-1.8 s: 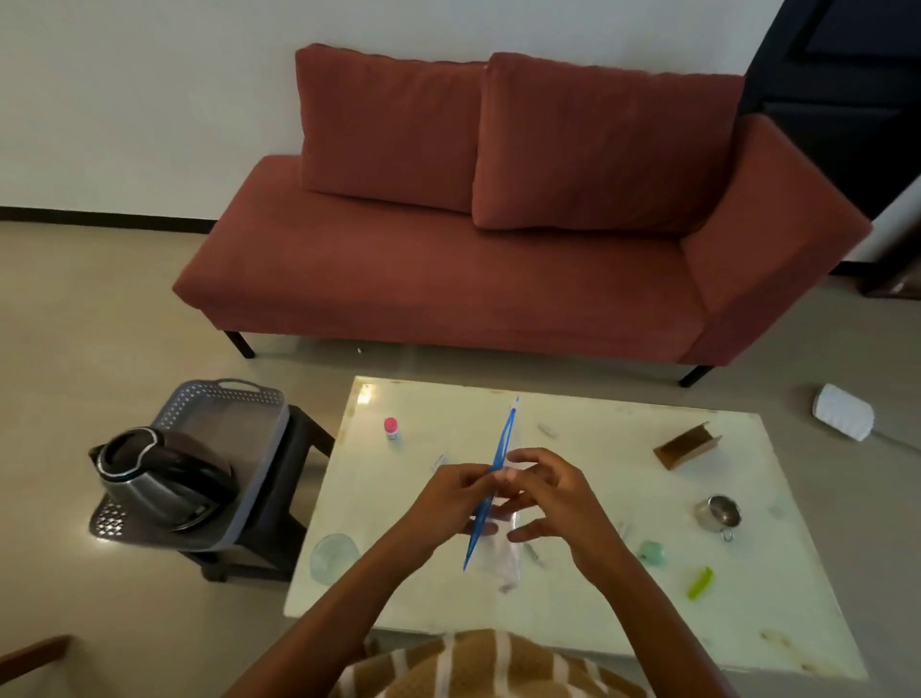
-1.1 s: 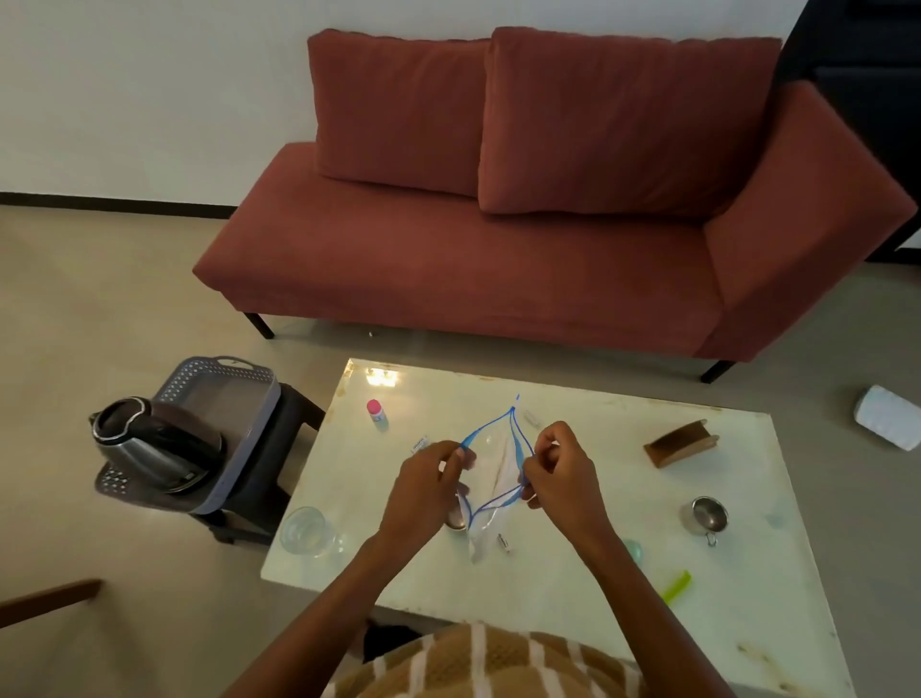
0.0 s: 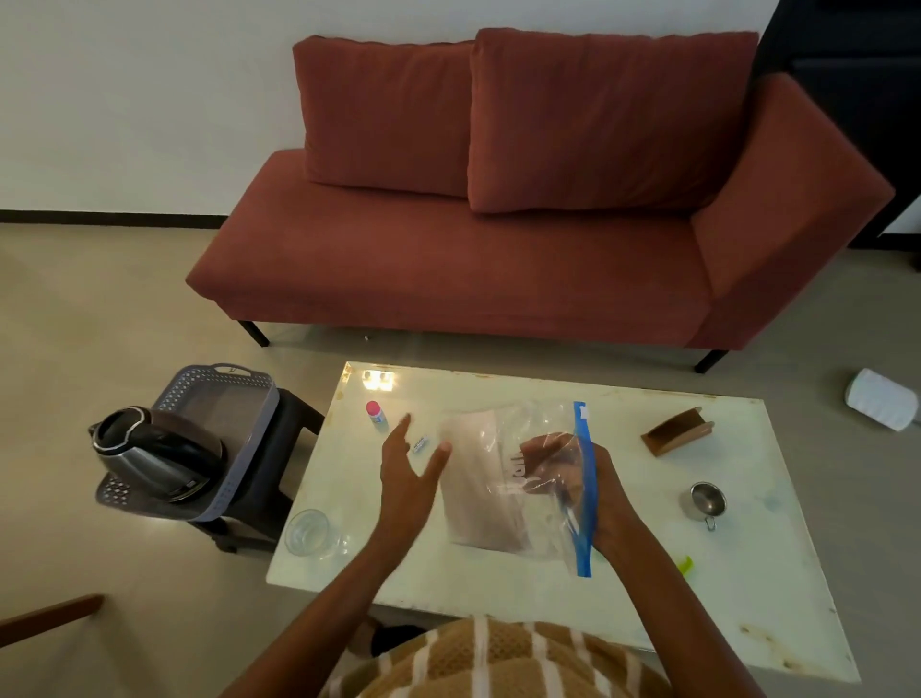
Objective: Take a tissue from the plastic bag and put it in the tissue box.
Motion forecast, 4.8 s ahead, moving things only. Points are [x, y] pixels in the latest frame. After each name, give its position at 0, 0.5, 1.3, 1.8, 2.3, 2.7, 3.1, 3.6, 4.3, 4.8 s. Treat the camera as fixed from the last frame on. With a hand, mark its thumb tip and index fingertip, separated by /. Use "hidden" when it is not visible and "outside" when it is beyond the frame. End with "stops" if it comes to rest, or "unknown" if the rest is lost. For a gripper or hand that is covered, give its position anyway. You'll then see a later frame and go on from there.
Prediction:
clear zip bag with blue seal: [518, 486] [511, 480] [501, 470] [501, 464] [512, 468] [529, 471] [510, 481] [504, 485] [514, 473] [513, 468]
bunch of white tissues: [485, 482] [486, 478] [510, 466] [526, 463] [525, 464] [518, 443] [507, 489] [502, 487] [508, 471] [511, 461]
left hand: [445, 442]/[419, 415] [457, 459]/[457, 444] [440, 446]/[440, 444] [436, 442]/[437, 437] [449, 452]/[416, 422] [523, 457]/[498, 414] [491, 460]/[487, 429] [480, 457]/[474, 433] [500, 483]/[484, 437] [499, 475]/[489, 427]
right hand: [566, 438]/[527, 451] [519, 517]/[530, 523] [542, 447]/[535, 431] [550, 435]/[547, 435] [563, 433]/[550, 439] [521, 448]/[517, 433] [522, 455]/[506, 451] [515, 449]/[522, 459] [510, 469]/[511, 467] [537, 450]/[531, 448]

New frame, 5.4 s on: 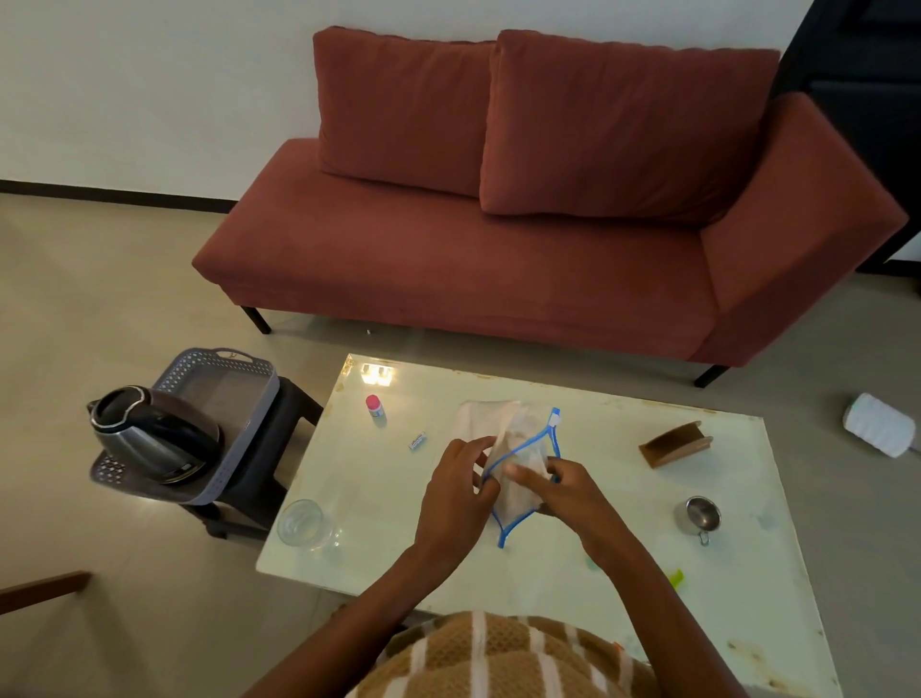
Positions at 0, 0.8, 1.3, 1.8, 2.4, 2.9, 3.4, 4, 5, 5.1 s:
clear zip bag with blue seal: [512, 463] [515, 486] [481, 514] [485, 522] [379, 459] [393, 450] [374, 451] stops
bunch of white tissues: [514, 463] [528, 485] [538, 481] [582, 461] [501, 478] [462, 477] [407, 464] [430, 469] [446, 456] [448, 454]
left hand: [494, 467]/[492, 435] [511, 531]/[514, 461] [461, 504]/[478, 471] [446, 476]/[450, 480] [346, 453]/[359, 455] [358, 494]/[358, 495] [394, 424]/[443, 453] [405, 413]/[456, 434] [429, 418]/[462, 422] [424, 412]/[455, 418]
right hand: [504, 463]/[516, 469] [537, 485]/[524, 478] [555, 484]/[564, 504] [600, 476]/[599, 462] [528, 486]/[526, 461] [489, 479]/[481, 463] [411, 498]/[393, 463] [458, 453]/[461, 448] [466, 422]/[455, 428] [478, 417]/[467, 423]

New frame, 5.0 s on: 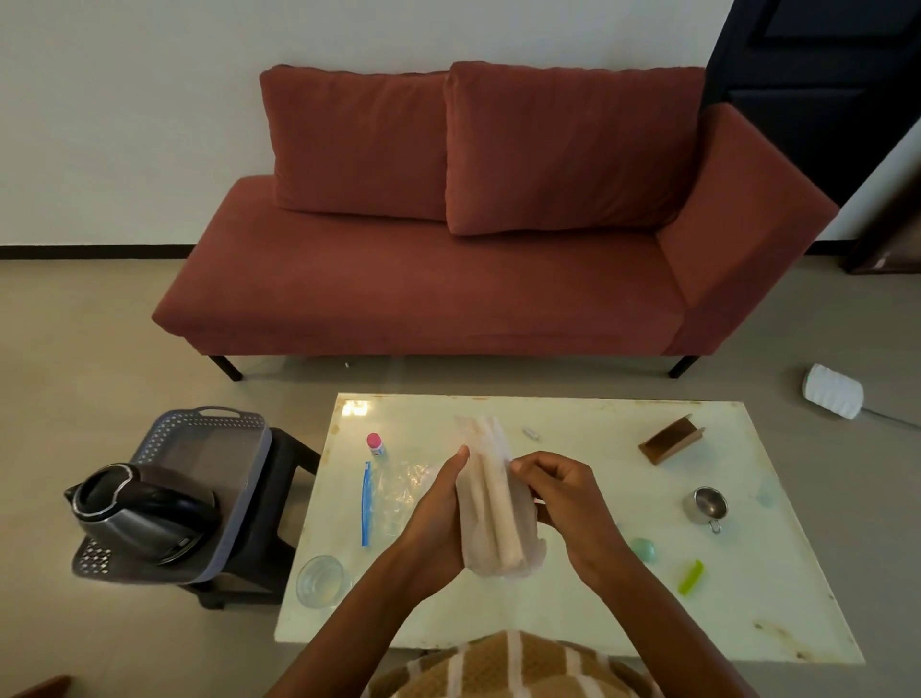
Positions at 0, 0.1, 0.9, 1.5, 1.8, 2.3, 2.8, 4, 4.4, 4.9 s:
bunch of white tissues: [497, 496] [499, 493] [499, 483] [505, 481] [512, 484] [507, 482] [505, 483] [529, 500] [551, 511] [525, 519]
left hand: [472, 459]/[503, 458] [467, 454]/[496, 456] [501, 464]/[481, 447] [469, 457]/[484, 450] [506, 454]/[493, 452] [499, 453]/[488, 451] [478, 456]/[473, 454] [451, 442]/[464, 450] [464, 447]/[472, 451] [433, 437]/[461, 442]
right hand: [511, 459]/[503, 467] [521, 452]/[515, 460] [507, 449]/[515, 444] [559, 453]/[561, 443] [517, 454]/[534, 436] [532, 433]/[531, 449] [548, 432]/[543, 436] [597, 484]/[584, 461] [572, 507]/[569, 502] [576, 538]/[562, 528]

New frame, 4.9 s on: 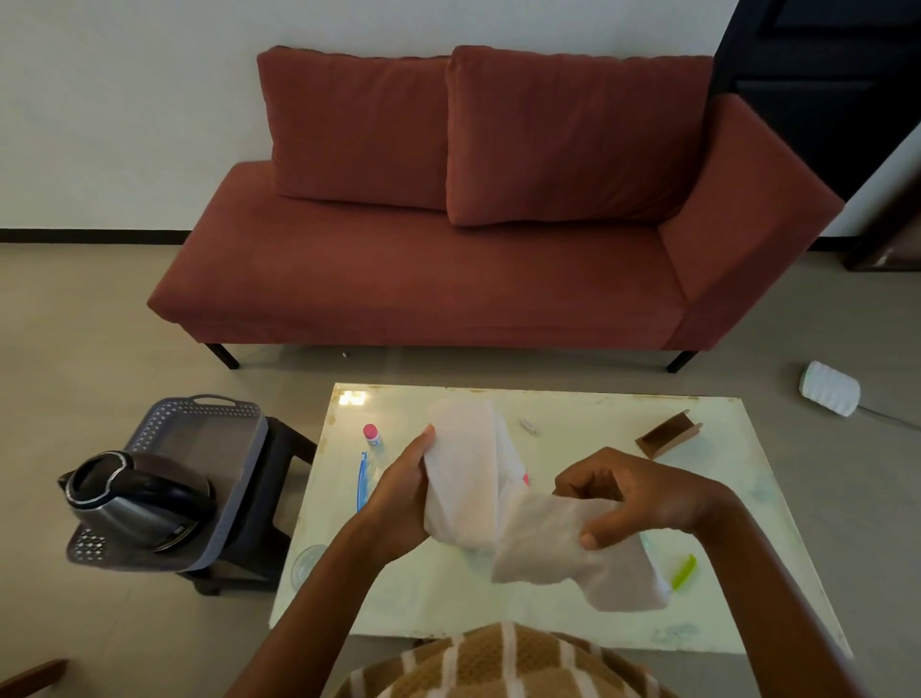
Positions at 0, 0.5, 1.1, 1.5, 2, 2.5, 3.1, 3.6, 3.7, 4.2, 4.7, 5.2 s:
bunch of white tissues: [521, 515] [488, 508] [502, 483] [537, 499] [524, 486] [514, 483] [479, 442] [491, 479] [502, 479] [611, 460] [640, 448] [680, 429]
left hand: [430, 430]/[457, 435] [434, 430]/[468, 434] [434, 434]/[457, 435] [426, 419]/[444, 419] [471, 445]/[500, 458] [494, 451]/[502, 442] [407, 392]/[451, 417] [425, 454]/[439, 459] [433, 455]/[447, 464] [585, 447]/[582, 423] [636, 456]/[622, 439] [620, 457]/[623, 449]
right hand: [573, 536]/[558, 526] [493, 523]/[430, 490] [550, 480]/[523, 437] [577, 503]/[553, 425] [525, 432]/[486, 379] [525, 433]/[506, 358] [510, 437]/[503, 420] [529, 456]/[509, 443] [547, 457]/[526, 460] [669, 434]/[658, 421] [663, 437]/[655, 437] [692, 420]/[697, 422]

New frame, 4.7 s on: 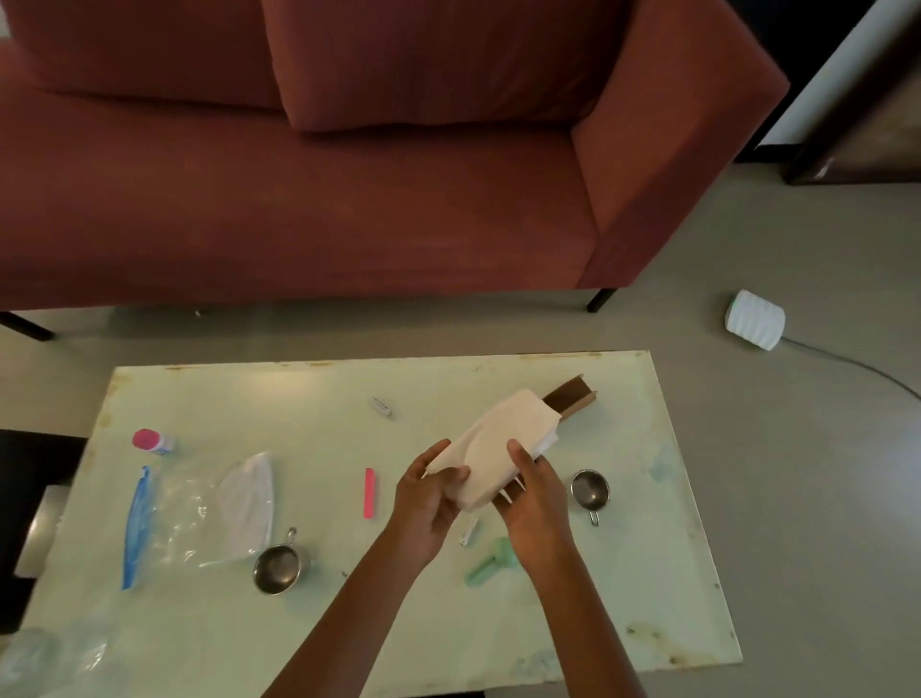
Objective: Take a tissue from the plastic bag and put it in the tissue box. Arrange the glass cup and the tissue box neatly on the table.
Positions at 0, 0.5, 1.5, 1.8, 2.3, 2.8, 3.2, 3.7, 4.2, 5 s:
bunch of white tissues: [497, 446] [570, 399] [563, 409] [563, 409] [563, 409] [563, 409] [563, 409] [563, 409] [563, 409] [489, 388]
brown wooden tissue box: [570, 397] [570, 397] [570, 397] [570, 397] [570, 397] [570, 397] [570, 397] [570, 397] [570, 397] [475, 401]
clear glass cup: [32, 662] [32, 662] [32, 662] [32, 662] [32, 662] [27, 627] [158, 478] [316, 423] [362, 403] [353, 405]
left hand: [470, 475]/[460, 444] [473, 458]/[475, 449] [432, 468]/[448, 456] [286, 535]/[308, 515] [79, 667]/[15, 630] [72, 638]/[15, 605] [187, 501]/[153, 444] [325, 452]/[316, 397] [370, 430]/[363, 378] [369, 424]/[324, 372]
right hand: [505, 448]/[502, 441] [578, 393]/[586, 394] [524, 437]/[517, 442] [385, 512]/[377, 519] [273, 556]/[261, 565] [339, 491]/[335, 493] [368, 431]/[370, 400] [395, 463]/[386, 455] [481, 436]/[500, 415] [459, 407]/[500, 375]

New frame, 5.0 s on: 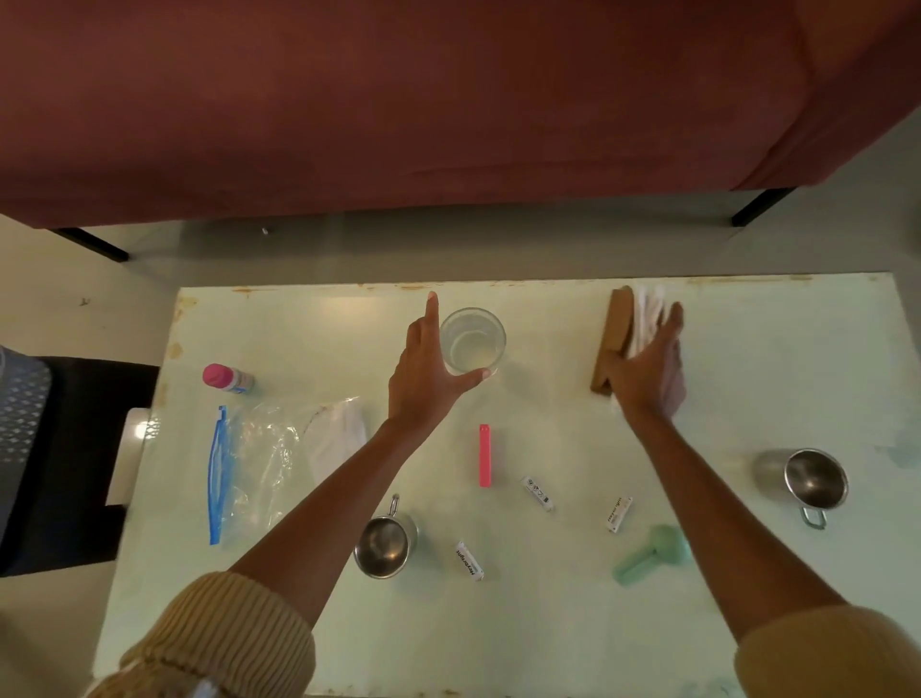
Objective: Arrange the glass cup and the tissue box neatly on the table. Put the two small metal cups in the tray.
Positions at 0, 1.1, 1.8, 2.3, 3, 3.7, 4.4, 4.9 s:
bunch of white tissues: [649, 324] [561, 316] [557, 339] stops
brown wooden tissue box: [623, 341] [549, 343] stops
small metal cup: [384, 545] [384, 545] [384, 545] [391, 537] [524, 510] [554, 546] outside outside
small metal cup: [807, 478] [807, 478] [807, 478] [807, 478] [795, 467] [681, 487] outside outside
left hand: [493, 369]/[430, 296] [485, 358]/[444, 312] [442, 403]/[447, 378] [424, 569]/[401, 504] [540, 542]/[520, 477] [593, 576]/[553, 477] outside outside
right hand: [611, 350]/[679, 305] [566, 359]/[567, 369] [557, 440]/[556, 430] [570, 555]/[558, 546] [778, 498]/[811, 441] [691, 553]/[723, 468] outside outside

